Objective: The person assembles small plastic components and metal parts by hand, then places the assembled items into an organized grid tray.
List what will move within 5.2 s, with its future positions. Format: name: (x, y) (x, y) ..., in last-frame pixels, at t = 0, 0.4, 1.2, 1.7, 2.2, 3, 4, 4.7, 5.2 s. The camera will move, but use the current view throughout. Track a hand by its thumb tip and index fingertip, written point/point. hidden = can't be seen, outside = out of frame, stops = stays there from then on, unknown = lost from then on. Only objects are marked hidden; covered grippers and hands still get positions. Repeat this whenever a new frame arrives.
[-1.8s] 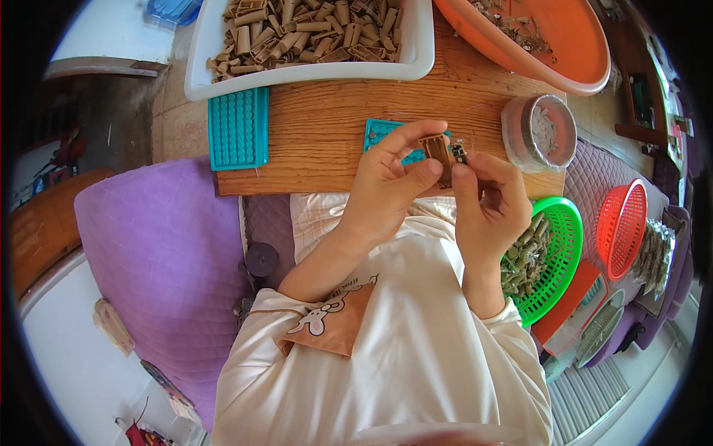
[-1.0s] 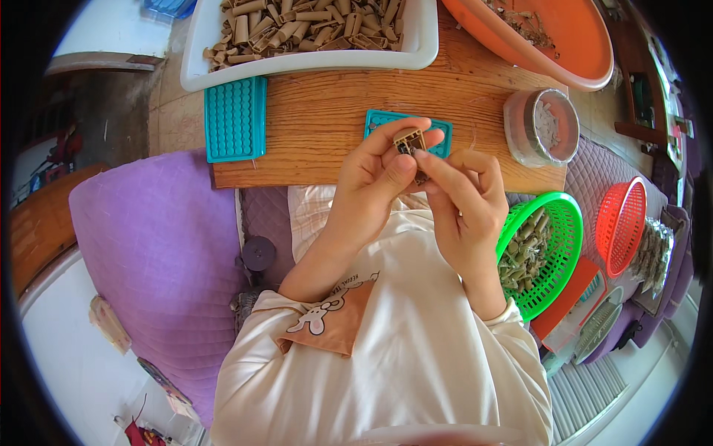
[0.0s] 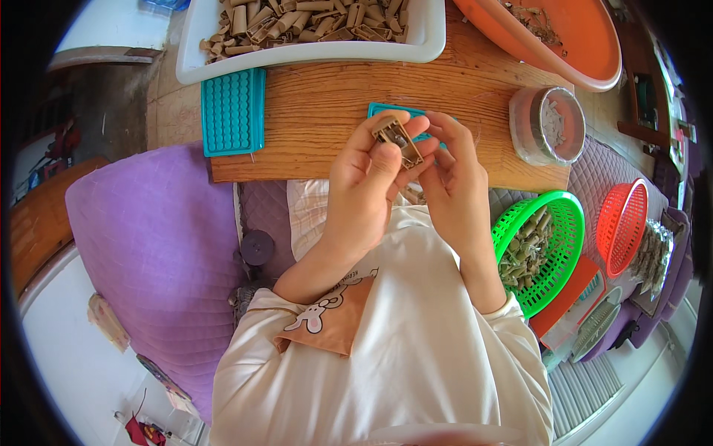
brown plastic half shell: (398, 142) (378, 149) (344, 163) (347, 169) (340, 173) (328, 172) (372, 171) (367, 170) (352, 172)
small LED switch module with wires: (396, 137) (375, 143) (342, 155) (344, 155) (339, 161) (327, 163) (369, 170) hidden hidden
silver button battery: hidden hidden hidden (344, 160) (339, 168) (327, 169) hidden hidden hidden
left hand: (386, 139)/(401, 113) (387, 160)/(385, 131) (344, 161)/(346, 134) (347, 161)/(355, 145) (339, 168)/(347, 148) (326, 166)/(337, 151) (369, 176)/(378, 156) (370, 174)/(381, 159) (353, 182)/(365, 160)
right hand: (423, 166)/(431, 121) (384, 158)/(388, 123) (382, 119)/(381, 110) (366, 165)/(359, 153) (384, 130)/(379, 118) (395, 145)/(390, 137) (386, 176)/(382, 177) (379, 163)/(371, 135) outside

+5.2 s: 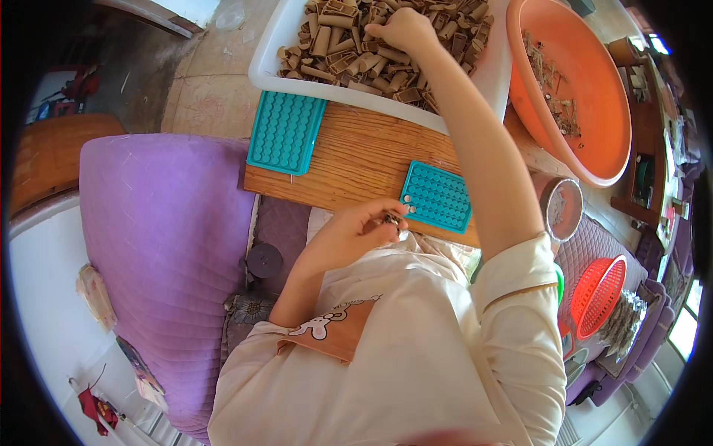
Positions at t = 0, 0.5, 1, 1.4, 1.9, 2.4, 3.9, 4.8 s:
brown plastic half shell: (391, 220) (386, 208) (420, 196) (448, 214) (456, 223) (423, 210) (459, 241) (458, 240)
brown plastic half shell: hidden (423, 16) (461, 186) (457, 215) (460, 217) (426, 203) (463, 243) (462, 241)
left hand: (391, 229)/(404, 212) (390, 213)/(401, 196) (407, 190)/(417, 160) (451, 228)/(454, 196) (465, 234)/(466, 210) (423, 215)/(439, 199) (456, 220)/(471, 224) (459, 224)/(473, 222)
right hand: (371, 32)/(391, 30) (412, 26)/(404, 20) (451, 210)/(454, 178) (445, 231)/(459, 211) (436, 231)/(446, 222) (471, 237)/(469, 223) (484, 237)/(496, 227) (476, 231)/(481, 226)

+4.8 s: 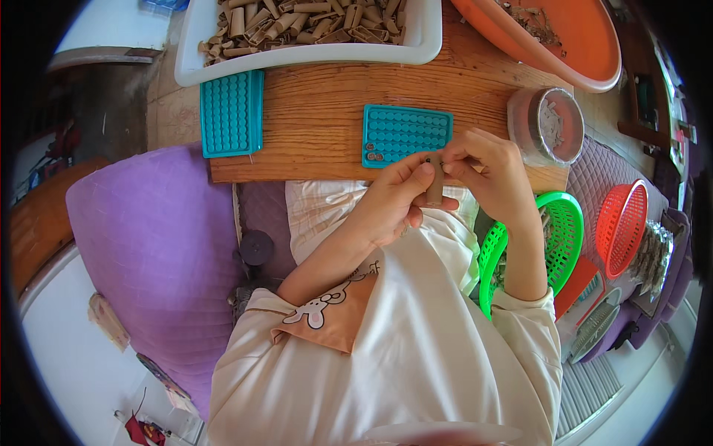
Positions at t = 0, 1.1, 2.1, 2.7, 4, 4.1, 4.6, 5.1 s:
brown plastic half shell: hidden hidden hidden hidden (319, 37) (315, 38) (404, 74) (380, 158)
small LED switch module with wires: hidden hidden hidden hidden hidden hidden (509, 87) (480, 126)
left hand: (426, 160)/(448, 157) (436, 216)/(425, 200) (433, 179)/(439, 164) outside (319, 42)/(344, 29) (316, 39)/(340, 25) (418, 94)/(406, 41) (411, 177)/(398, 142)
right hand: (451, 165)/(454, 158) (455, 175)/(413, 168) (554, 252)/(555, 243) (554, 16)/(548, 9) (615, 15)/(610, 10) (606, 17)/(598, 14) (510, 91)/(491, 82) (468, 141)/(459, 131)

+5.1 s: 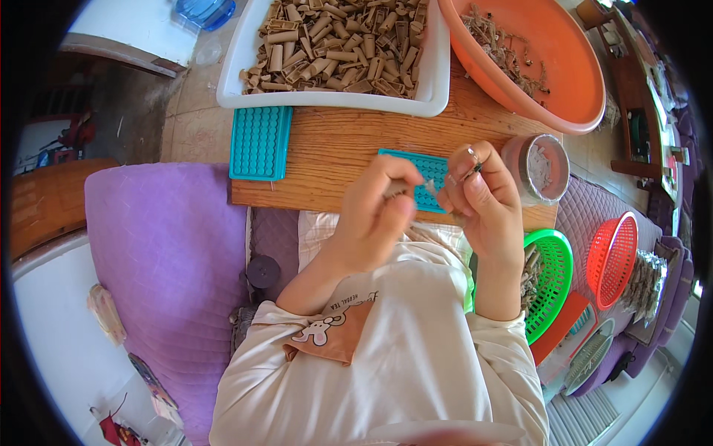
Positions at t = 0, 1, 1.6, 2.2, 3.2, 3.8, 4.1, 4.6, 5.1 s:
brown plastic half shell: (397, 190) (376, 194) (396, 182) (397, 183) (390, 187) (386, 191) (388, 190) (352, 193) (346, 196)
small LED switch module with wires: (474, 167) (434, 215) (416, 192) (397, 180) (384, 184) (381, 185) (384, 186) (350, 190) (344, 190)
left hand: (420, 205)/(411, 178) (424, 214)/(402, 183) (395, 186)/(393, 148) (397, 185)/(405, 161) (374, 193)/(378, 156) (357, 179)/(383, 163) (372, 185)/(392, 168) (348, 191)/(347, 166) (345, 194)/(345, 174)
right hand: (464, 179)/(457, 172) (440, 228)/(432, 214) (420, 204)/(431, 198) (418, 199)/(415, 194) (421, 205)/(435, 191) (414, 215)/(413, 183) (415, 209)/(415, 178) (390, 187)/(390, 168) (385, 188)/(382, 179)

